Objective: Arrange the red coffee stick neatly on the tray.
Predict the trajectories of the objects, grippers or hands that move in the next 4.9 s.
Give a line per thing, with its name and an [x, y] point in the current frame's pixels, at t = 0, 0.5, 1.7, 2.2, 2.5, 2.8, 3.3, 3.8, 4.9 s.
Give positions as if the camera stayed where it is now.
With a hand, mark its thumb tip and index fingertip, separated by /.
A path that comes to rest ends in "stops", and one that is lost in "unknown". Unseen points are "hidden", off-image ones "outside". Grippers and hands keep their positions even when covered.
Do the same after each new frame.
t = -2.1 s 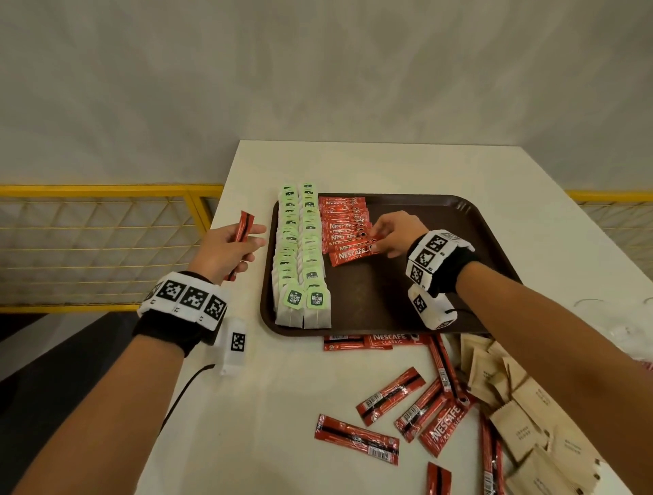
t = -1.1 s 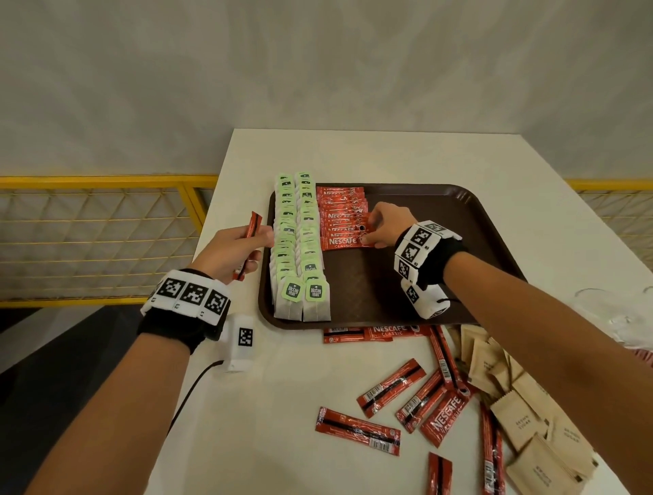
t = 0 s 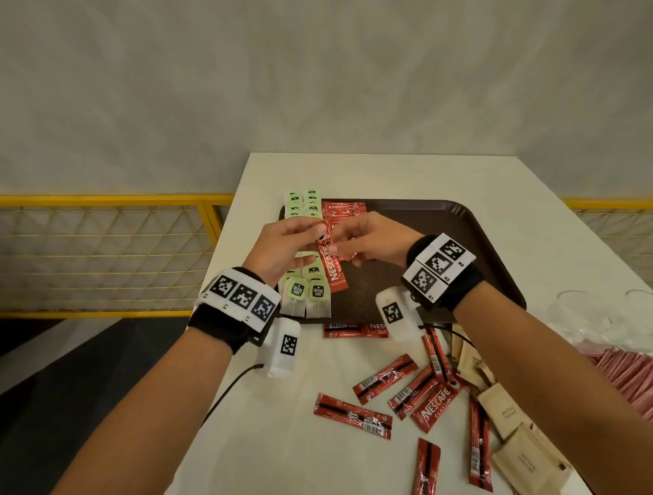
red Nescafe coffee stick: [332, 264] [339, 239] [346, 252] [351, 258] stops
bunch of red coffee sticks: hidden hidden hidden hidden hidden [369, 389] [361, 394] [365, 376] [357, 363]
red Nescafe coffee stick: [352, 331] [352, 331] [352, 331] [352, 331] [352, 331] [362, 376] hidden hidden hidden
red Nescafe coffee stick: [377, 330] [377, 330] [377, 330] [377, 330] [377, 330] [377, 330] [363, 350] [371, 339] hidden
left hand: [325, 224]/[328, 219] [325, 243]/[324, 230] [275, 263]/[273, 252] [359, 388]/[377, 323] [352, 410]/[366, 333] [357, 405]/[362, 356] [347, 409]/[348, 384] [334, 384]/[329, 377] [365, 374]/[348, 356]
right hand: [328, 249]/[327, 247] [337, 236]/[331, 227] [349, 252]/[346, 242] [376, 241]/[378, 236] [415, 341]/[418, 337] [410, 366]/[409, 353] [385, 367]/[371, 337] [408, 348]/[400, 338] [416, 408]/[395, 364]

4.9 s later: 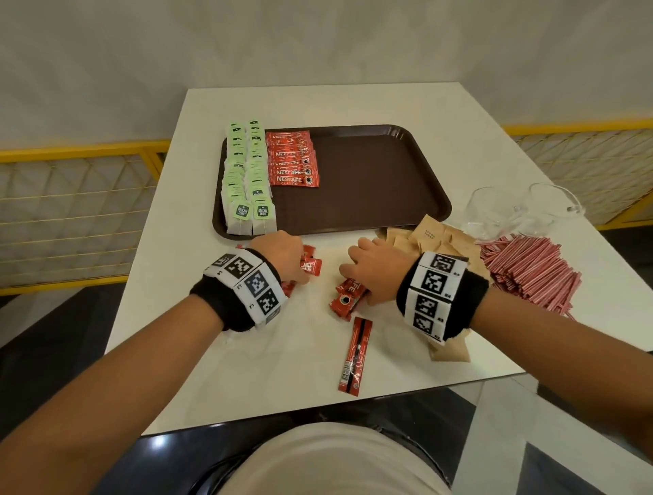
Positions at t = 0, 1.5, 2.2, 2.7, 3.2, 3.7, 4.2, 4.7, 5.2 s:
bunch of red coffee sticks: [302, 267] [233, 234] [250, 201] [242, 199] [238, 217] [234, 210] [219, 206] [218, 196] [218, 197]
red Nescafe coffee stick: [348, 295] [322, 255] hidden hidden hidden hidden hidden hidden hidden
red Nescafe coffee stick: hidden hidden hidden hidden [255, 215] [255, 217] [258, 186] [265, 180] [298, 181]
left hand: [309, 275]/[294, 264] [264, 202]/[266, 207] [268, 181]/[274, 173] [235, 174]/[249, 170] [255, 202]/[252, 187] [254, 193]/[252, 179] [243, 189]/[240, 178] [244, 180]/[240, 171] [229, 170]/[230, 170]
right hand: [353, 296]/[336, 265] [319, 270]/[323, 267] [263, 208]/[259, 187] [253, 205]/[263, 186] [249, 180]/[249, 174] [244, 181]/[241, 180] [276, 167]/[274, 168] [281, 170]/[273, 165] [315, 180]/[313, 175]

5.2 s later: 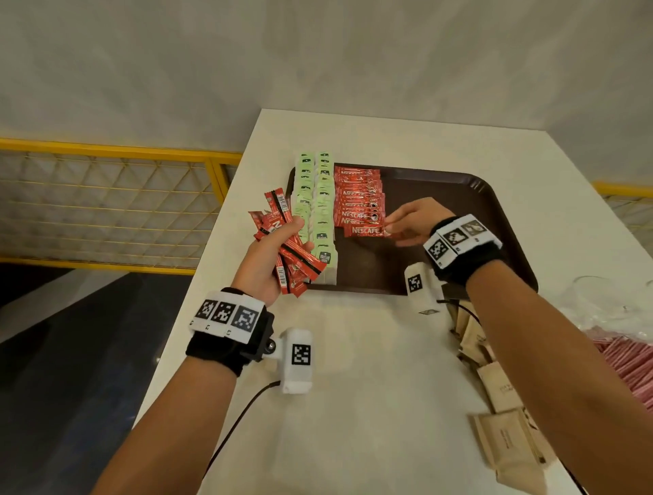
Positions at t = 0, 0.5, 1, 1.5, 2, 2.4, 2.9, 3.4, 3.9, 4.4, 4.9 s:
bunch of red coffee sticks: [287, 245] [293, 247] [309, 257] [313, 261] [317, 249] [307, 227] [298, 239] [295, 240] [307, 248] [320, 256] [310, 252]
red Nescafe coffee stick: hidden hidden hidden [339, 232] [349, 214] [340, 230] [371, 218] [358, 229] [356, 230] hidden hidden
red Nescafe coffee stick: hidden hidden hidden hidden hidden hidden hidden hidden hidden [342, 231] [368, 230]
left hand: [303, 219]/[304, 218] [311, 223]/[311, 216] [330, 239]/[331, 233] [332, 229]/[340, 222] [341, 232]/[335, 218] [328, 212]/[318, 197] [319, 219]/[312, 213] [309, 217]/[305, 214] [320, 218]/[322, 218] [348, 236]/[339, 223] [325, 221]/[331, 215]
right hand: [386, 232]/[385, 227] [372, 230]/[378, 225] [376, 225]/[383, 217] [347, 215]/[339, 213] [353, 206]/[353, 209] [339, 235]/[336, 237] [384, 224]/[379, 219] [376, 233]/[379, 227] [371, 238]/[375, 223] [338, 201]/[336, 205] [371, 248]/[370, 240]

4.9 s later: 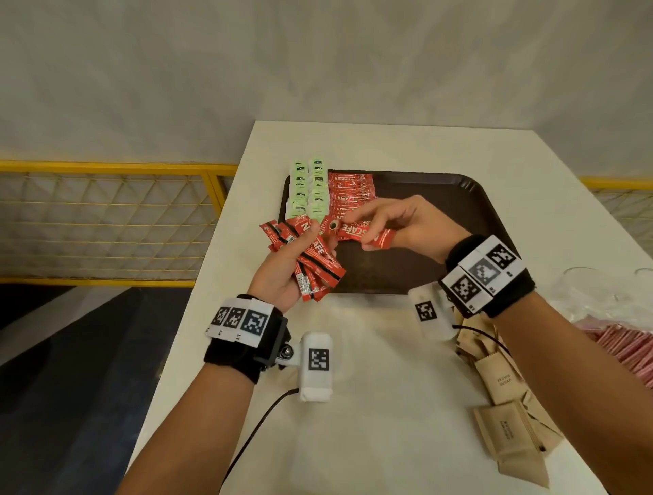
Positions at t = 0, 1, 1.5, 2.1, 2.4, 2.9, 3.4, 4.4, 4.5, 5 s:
bunch of red coffee sticks: [306, 256] [308, 256] [297, 262] [297, 256] [307, 259] [297, 265] [311, 265] [306, 259] [306, 259] [311, 262]
red Nescafe coffee stick: [360, 232] [346, 228] [358, 233] [356, 240] [358, 241] hidden hidden hidden hidden hidden
red Nescafe coffee stick: hidden hidden hidden hidden hidden [345, 236] [340, 252] [333, 243] [336, 242] [337, 240]
left hand: [319, 226]/[324, 219] [335, 238]/[324, 223] [321, 237]/[318, 235] [305, 222]/[310, 224] [318, 219]/[322, 222] [301, 214]/[315, 232] [339, 240]/[339, 237] [301, 218]/[315, 219] [303, 217]/[314, 217] [318, 228]/[317, 220]
right hand: [364, 249]/[362, 241] [350, 222]/[346, 209] [362, 233]/[361, 229] [360, 239]/[361, 234] [325, 217]/[334, 225] [342, 239]/[342, 237] [346, 250]/[342, 242] [336, 244]/[351, 245] [334, 245]/[351, 247] [336, 245]/[336, 235]

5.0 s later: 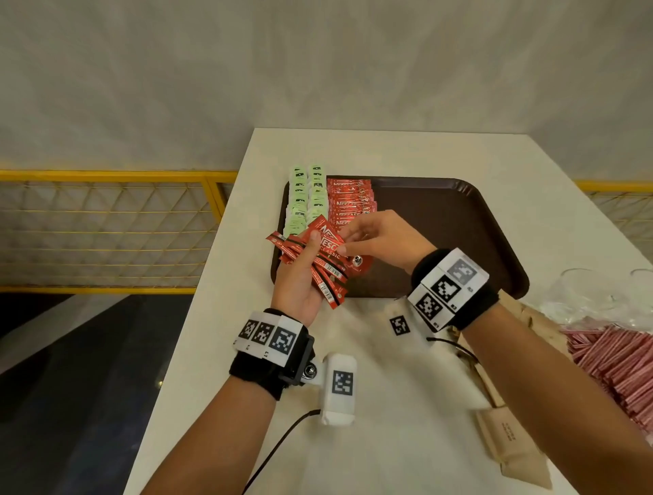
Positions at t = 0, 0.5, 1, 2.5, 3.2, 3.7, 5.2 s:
bunch of red coffee sticks: [311, 266] [283, 267] [286, 268] [312, 263] [303, 274] [313, 268] [310, 288]
red Nescafe coffee stick: [338, 245] [366, 255] [356, 246] [360, 248] [360, 248] [360, 248] hidden
red Nescafe coffee stick: hidden hidden hidden hidden [341, 260] [335, 291] [360, 264]
left hand: [319, 233]/[317, 225] [289, 235]/[290, 230] [297, 237]/[293, 227] [314, 228]/[320, 225] [306, 230]/[317, 235] [325, 241]/[335, 232] [340, 269]/[339, 258]
right hand: [336, 250]/[336, 240] [365, 254]/[361, 247] [357, 243]/[353, 234] [335, 222]/[338, 224] [350, 257]/[344, 253] [324, 280]/[321, 271] [355, 252]/[361, 252]

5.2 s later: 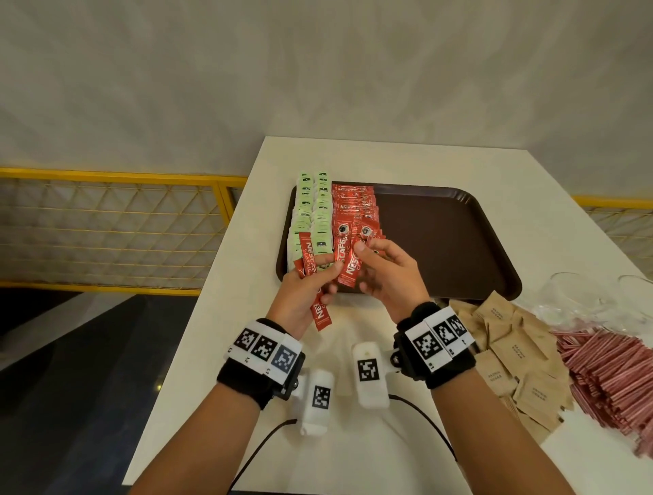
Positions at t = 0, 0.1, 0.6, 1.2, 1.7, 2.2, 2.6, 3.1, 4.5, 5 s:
bunch of red coffee sticks: [311, 281] [310, 278] [307, 276] [311, 264] [288, 261] [341, 270] [315, 282] [332, 280] [371, 278] [373, 275]
red Nescafe coffee stick: [357, 253] [356, 253] [358, 258] [362, 283] [367, 262] [358, 255] [362, 255] hidden hidden hidden
red Nescafe coffee stick: [342, 245] [342, 242] [344, 254] [351, 270] [356, 243] [353, 245] [356, 245] hidden hidden hidden
left hand: [340, 263]/[340, 254] [340, 261]/[340, 251] [342, 273]/[341, 252] [341, 273]/[346, 259] [320, 258]/[319, 248] [348, 274]/[353, 273] [335, 233]/[356, 260] [327, 224]/[360, 245] [360, 283]/[365, 272] [362, 273]/[362, 257]
right hand: [354, 247]/[360, 247] [353, 248]/[359, 247] [356, 251]/[366, 253] [355, 284]/[352, 273] [369, 264]/[364, 252] [360, 252]/[355, 239] [356, 222]/[357, 224] [343, 239]/[345, 224] [353, 267]/[349, 264] [372, 281]/[363, 265]

